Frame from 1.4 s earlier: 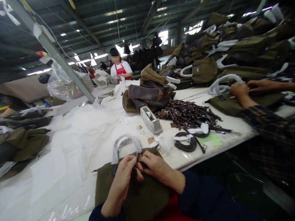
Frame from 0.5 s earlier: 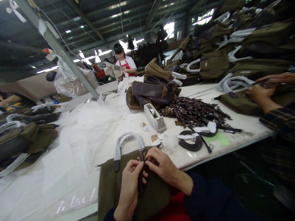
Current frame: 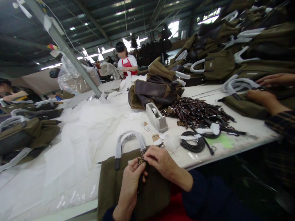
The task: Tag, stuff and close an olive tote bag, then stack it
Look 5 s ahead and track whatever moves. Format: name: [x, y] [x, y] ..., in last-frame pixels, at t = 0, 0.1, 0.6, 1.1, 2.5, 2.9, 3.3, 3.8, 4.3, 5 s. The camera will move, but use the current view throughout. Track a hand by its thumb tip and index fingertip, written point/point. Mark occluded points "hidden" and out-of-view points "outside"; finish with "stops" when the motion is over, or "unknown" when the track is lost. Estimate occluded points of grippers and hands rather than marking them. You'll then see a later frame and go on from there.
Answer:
olive tote bag: [134, 185] [133, 185] [132, 185] [131, 182] [131, 179] [131, 179] [131, 179] [133, 185] [131, 184] [128, 182]
dark tassel charm with leopard-print ornament: [141, 162] [141, 161] [141, 161] [141, 161] [142, 161] [139, 157] [136, 153] [142, 162] [141, 166] [143, 161]
left hand: [146, 163]/[143, 160] [146, 163]/[144, 164] [142, 162]/[145, 165] [143, 162]/[145, 165] [143, 166]/[144, 168] unknown
right hand: [145, 159]/[145, 161] [146, 163]/[145, 165] [146, 166]/[144, 169] [143, 156]/[143, 158] [132, 123]/[134, 123] [164, 187]/[155, 184] [158, 188]/[161, 188] [153, 153]/[149, 151] unknown

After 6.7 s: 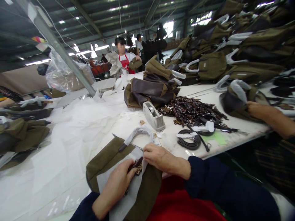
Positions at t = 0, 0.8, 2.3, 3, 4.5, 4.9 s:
dark tassel charm with leopard-print ornament: [138, 167] [132, 165] hidden hidden hidden hidden
white tissue sheet: [127, 187] [128, 173] [117, 175] [117, 177] [118, 181] [118, 182]
left hand: [138, 168]/[137, 171] [133, 172]/[137, 167] [137, 166]/[142, 160] [138, 165]/[142, 166] [141, 164]/[144, 161] [141, 168]/[145, 162]
right hand: [146, 159]/[147, 161] [145, 156]/[145, 156] [142, 159]/[143, 159] [138, 157]/[140, 158] [148, 175]/[143, 165] [152, 168]/[146, 162]

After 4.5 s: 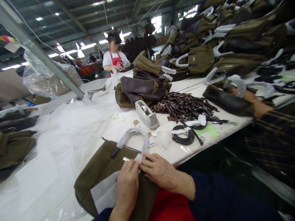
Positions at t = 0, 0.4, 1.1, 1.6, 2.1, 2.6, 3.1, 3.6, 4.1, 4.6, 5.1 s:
white tissue sheet: [113, 187] [113, 188] [110, 187] [112, 186] [112, 186] [112, 189] [110, 190] [111, 190] [107, 186] [120, 175] [121, 182]
left hand: [137, 166]/[140, 162] [137, 169]/[140, 163] [135, 172]/[139, 166] [131, 174]/[138, 167] [130, 174]/[138, 166] [131, 174]/[138, 167] [133, 174]/[139, 168] [131, 176]/[137, 169] [130, 170]/[136, 166] [122, 172]/[121, 168] [118, 178]/[118, 179]
right hand: [144, 176]/[138, 166] [148, 169]/[141, 163] [146, 165]/[141, 158] [151, 112]/[152, 116] [152, 114]/[156, 117] [148, 129]/[153, 131] [137, 163]/[139, 165] [139, 166]/[145, 167] [134, 165]/[132, 160] [134, 162]/[136, 160] [126, 175]/[127, 167]

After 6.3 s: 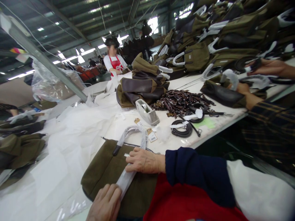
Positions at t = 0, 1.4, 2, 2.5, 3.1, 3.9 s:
white tissue sheet: [125, 180] [131, 182] [133, 178] [131, 183] [132, 183] [129, 184]
left hand: [117, 196]/[121, 197] [129, 187]/[122, 182] [126, 187]/[121, 181] [125, 189]/[118, 182] [124, 192]/[118, 185] [121, 187]/[118, 179]
right hand: [131, 169]/[129, 170] [149, 110]/[150, 112] [153, 118]/[156, 120] [130, 161]/[135, 162] [123, 194]/[135, 195] [127, 192]/[121, 186]

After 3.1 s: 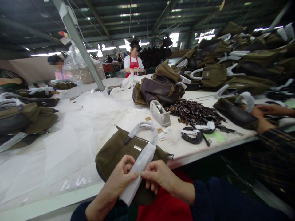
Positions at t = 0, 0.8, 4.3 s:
white tissue sheet: [138, 172] [137, 171] [149, 160]
right hand: [140, 174]/[146, 179] [143, 173]/[137, 167] [158, 129]/[158, 126]

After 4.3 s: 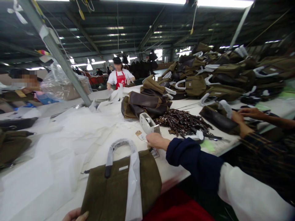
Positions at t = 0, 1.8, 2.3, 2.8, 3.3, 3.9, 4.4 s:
olive tote bag: hidden [128, 188] [130, 193] [130, 189] [127, 193] [130, 193] [129, 198]
brown hang tag with barcode: [139, 134] [146, 140] [123, 164] [124, 160] [122, 162] [119, 173] [115, 186]
right hand: [149, 144]/[149, 141] [141, 126]/[142, 127] [124, 159]/[120, 158] [122, 156]/[122, 158] [113, 158]/[116, 161] [126, 161]/[124, 160] [111, 170]/[114, 173]

